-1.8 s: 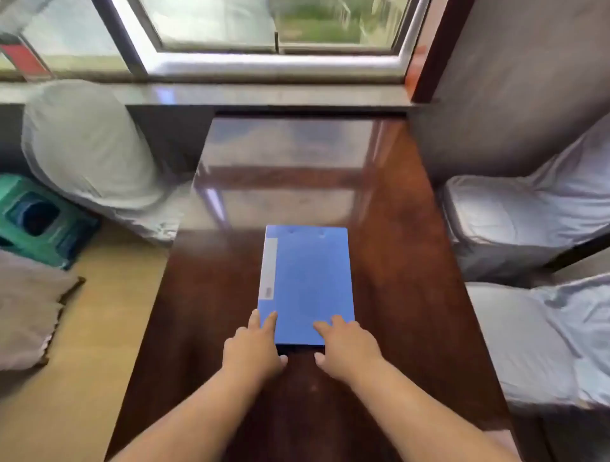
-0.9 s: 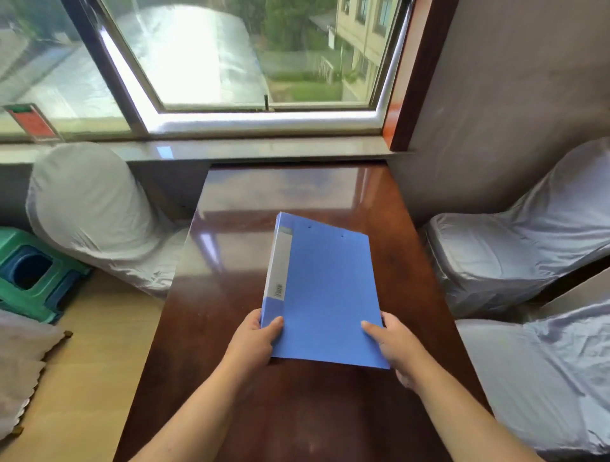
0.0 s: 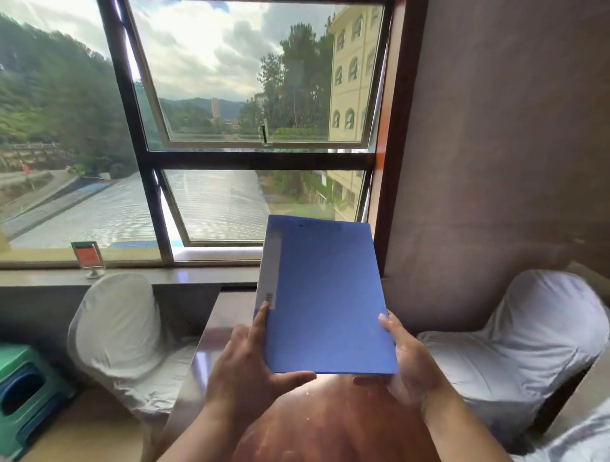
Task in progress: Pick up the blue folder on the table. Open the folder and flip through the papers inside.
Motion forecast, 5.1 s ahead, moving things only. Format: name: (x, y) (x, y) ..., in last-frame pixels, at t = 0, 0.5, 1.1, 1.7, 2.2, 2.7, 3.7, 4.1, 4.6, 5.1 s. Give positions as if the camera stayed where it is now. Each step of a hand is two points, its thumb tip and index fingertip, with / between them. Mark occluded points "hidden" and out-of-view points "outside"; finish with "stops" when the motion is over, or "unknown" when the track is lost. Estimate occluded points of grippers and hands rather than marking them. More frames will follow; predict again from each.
blue folder with clipped menu pages: (324, 297) (315, 305) (282, 301) (274, 301) (294, 301) (292, 297) (276, 292) (292, 288) (287, 289) (275, 291)
left hand: (312, 379)/(263, 296) (246, 328)/(254, 346) (241, 349)/(244, 399) (344, 362)/(325, 345) (253, 309)/(255, 335) (223, 335)/(231, 361) (331, 334)/(320, 343) (237, 298)/(237, 331) (223, 329)/(216, 356) (348, 356)/(322, 328)
right hand: (377, 314)/(359, 309) (372, 335)/(363, 328) (384, 336)/(377, 329) (369, 335)/(355, 336) (395, 335)/(380, 328) (395, 330)/(382, 325) (379, 320)/(362, 313) (389, 316)/(374, 307) (388, 315)/(374, 309) (376, 314)/(365, 304)

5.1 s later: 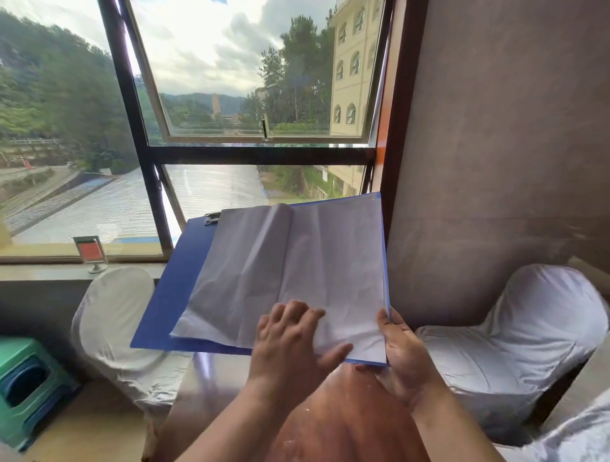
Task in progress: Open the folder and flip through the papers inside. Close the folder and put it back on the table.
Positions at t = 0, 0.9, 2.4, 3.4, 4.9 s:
blue folder with clipped menu pages: (274, 283) (290, 271) (276, 273) (311, 274) outside
left hand: (345, 345)/(321, 319) (255, 296)/(238, 304) (220, 315)/(221, 321) (268, 314)/(254, 302) outside
right hand: (373, 305)/(363, 296) (398, 304)/(380, 297) (394, 304)/(376, 298) (360, 307)/(348, 303) outside

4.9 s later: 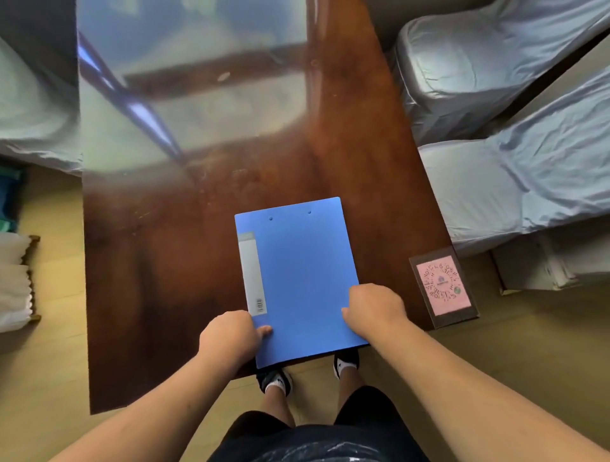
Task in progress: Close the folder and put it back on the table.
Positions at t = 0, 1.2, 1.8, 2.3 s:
blue folder with clipped menu pages: (299, 281) (347, 272) (353, 272) (354, 272)
left hand: (270, 324)/(246, 336) (325, 314)/(298, 325) (330, 313)/(302, 324) (330, 313)/(304, 324)
right hand: (347, 304)/(356, 302) (374, 313)/(388, 304) (378, 312)/(392, 304) (368, 314)/(378, 305)

